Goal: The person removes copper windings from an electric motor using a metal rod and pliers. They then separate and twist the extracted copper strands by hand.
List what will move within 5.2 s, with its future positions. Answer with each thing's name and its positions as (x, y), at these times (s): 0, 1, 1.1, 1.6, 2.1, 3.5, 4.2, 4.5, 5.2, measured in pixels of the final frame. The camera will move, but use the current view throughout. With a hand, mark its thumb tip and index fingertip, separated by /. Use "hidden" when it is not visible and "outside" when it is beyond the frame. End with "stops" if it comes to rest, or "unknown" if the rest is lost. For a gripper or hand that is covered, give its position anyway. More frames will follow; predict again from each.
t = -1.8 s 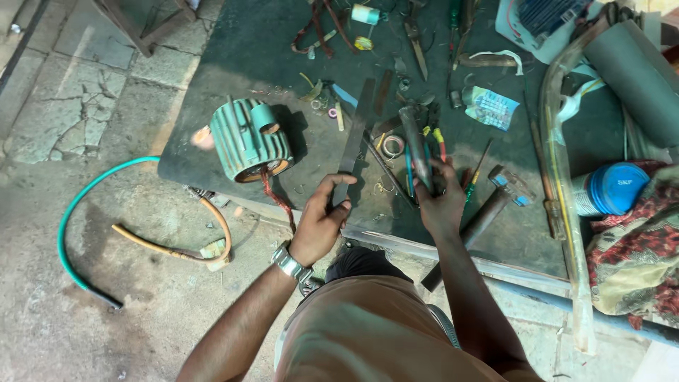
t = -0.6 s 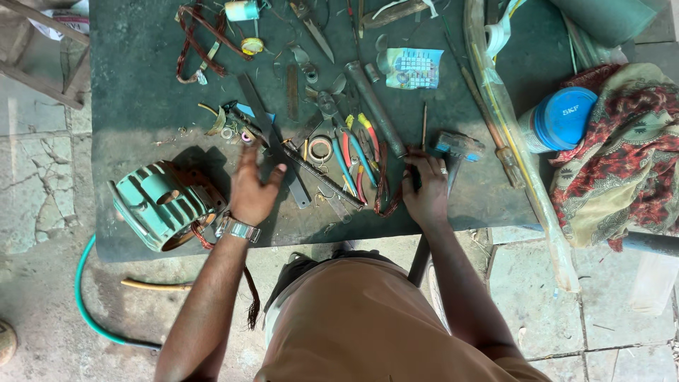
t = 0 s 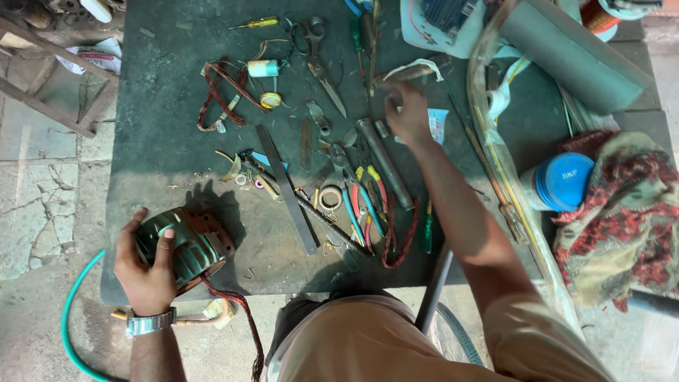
green finned electric motor: (186, 247) (199, 245) (199, 243) (204, 234) (213, 209) (209, 182) (215, 187) (213, 185) (218, 187)
blue-handled pliers: (359, 7) (370, 9) (370, 8) (346, 134) (275, 315) (210, 290) (209, 295) (201, 297) (193, 294)
left hand: (166, 231)/(145, 213) (164, 230)/(164, 215) (164, 230)/(163, 215) (163, 229)/(163, 211) (188, 249)/(158, 200) (214, 243)/(145, 232) (219, 246)/(148, 235) stops
right hand: (388, 100)/(385, 85) (384, 29)/(391, 23) (384, 19)/(390, 19) (348, 112)/(352, 110) (292, 290)/(291, 268) (232, 266)/(229, 247) (232, 271)/(226, 252) (226, 273)/(220, 253) (222, 272)/(211, 249)

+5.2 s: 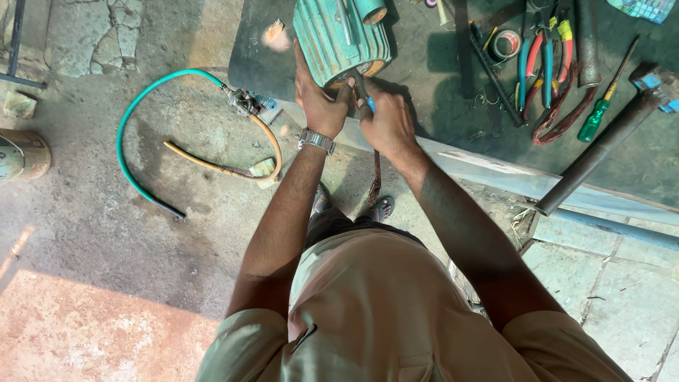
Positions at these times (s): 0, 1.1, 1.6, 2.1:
green finned electric motor: (342, 37) (353, 21) stops
blue-handled pliers: (365, 98) (363, 100) (373, 83) (374, 84)
left hand: (350, 86)/(293, 46) (368, 64)/outside (362, 39)/outside (361, 31)/outside
right hand: (363, 107)/(358, 77) (366, 118)/(368, 105) (380, 106)/(369, 97) (379, 102)/(373, 81)

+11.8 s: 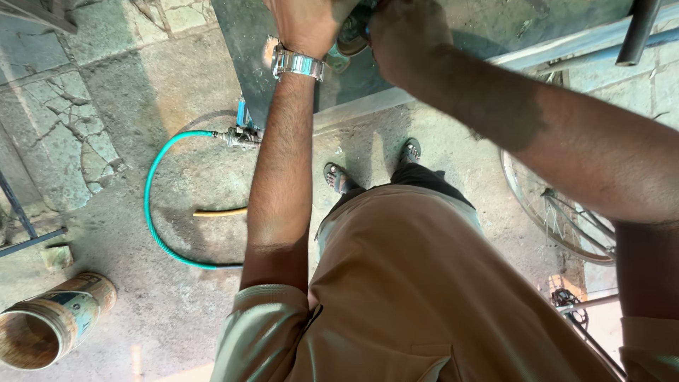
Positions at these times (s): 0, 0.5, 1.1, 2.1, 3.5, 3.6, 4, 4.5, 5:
green finned electric motor: hidden (347, 29) (329, 20) (345, 13) (338, 5) (338, 4) (372, 14) stops
blue-handled pliers: hidden (368, 27) (422, 38) hidden outside stops
long bundle of copper strands: hidden (408, 99) (408, 99) (408, 99) (500, 107) (555, 109) (588, 104) (603, 88) outside
right hand: (385, 49)/(392, 35) (379, 57)/(376, 59) (421, 63)/(412, 56) unknown

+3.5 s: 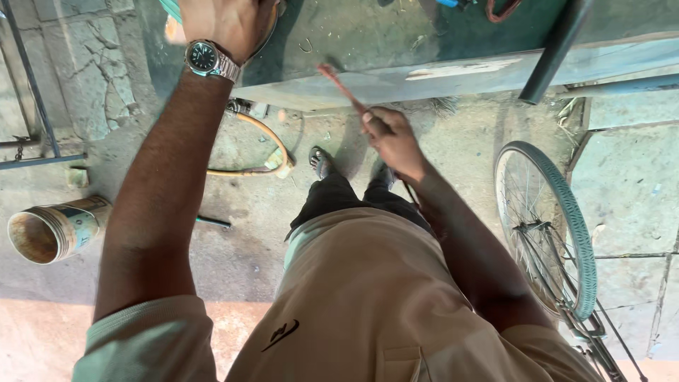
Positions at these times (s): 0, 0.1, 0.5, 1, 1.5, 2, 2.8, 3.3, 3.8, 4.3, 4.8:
green finned electric motor: (229, 5) (230, 5) (244, 16) (244, 16) (244, 16) (244, 16) (244, 16) (244, 16) (244, 16) (240, 10) (225, 10)
long bundle of copper strands: (371, 122) (416, 133) (439, 133) (413, 116) (342, 21) (377, 11) outside outside outside outside outside
right hand: (364, 114)/(362, 131) (399, 112)/(395, 131) (431, 91)/(412, 97) (420, 89)/(412, 66) (355, 81)/(353, 67) (358, 105)/(359, 84) (435, 33)/(433, 29) (437, 6)/(422, 8) outside outside outside

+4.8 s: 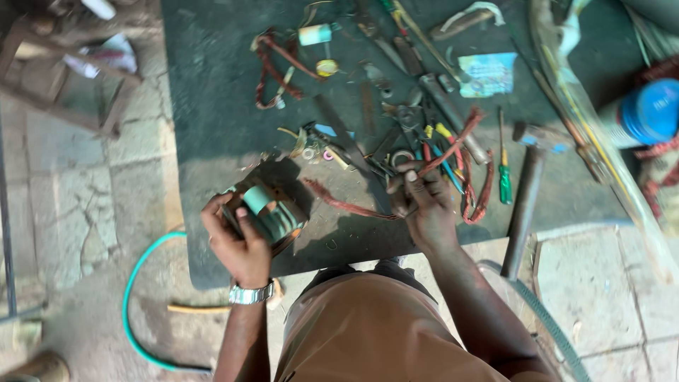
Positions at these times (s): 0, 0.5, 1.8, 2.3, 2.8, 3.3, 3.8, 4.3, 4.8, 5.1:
green finned electric motor: (265, 216) (247, 209) (252, 205) stops
long bundle of copper strands: (397, 207) (379, 214) (450, 243) (430, 233) (422, 221) (400, 229) (410, 230) (413, 233) (403, 213) (401, 207)
left hand: (239, 210)/(228, 196) (235, 201)/(241, 186) (391, 208)/(392, 190) (356, 180)/(339, 160) (462, 211)/(448, 177) (443, 211)/(437, 211) (448, 217)/(443, 215) (450, 226)/(447, 222) (411, 209)/(415, 223) (404, 209)/(415, 212)
right hand: (414, 174)/(402, 168) (395, 181)/(382, 178) (480, 166)/(466, 163) (487, 177)/(483, 174) (443, 201)/(442, 189) (476, 186)/(480, 172) (476, 188)/(473, 177) (476, 187)/(466, 187) (469, 210)/(469, 209) (467, 199)/(461, 201)

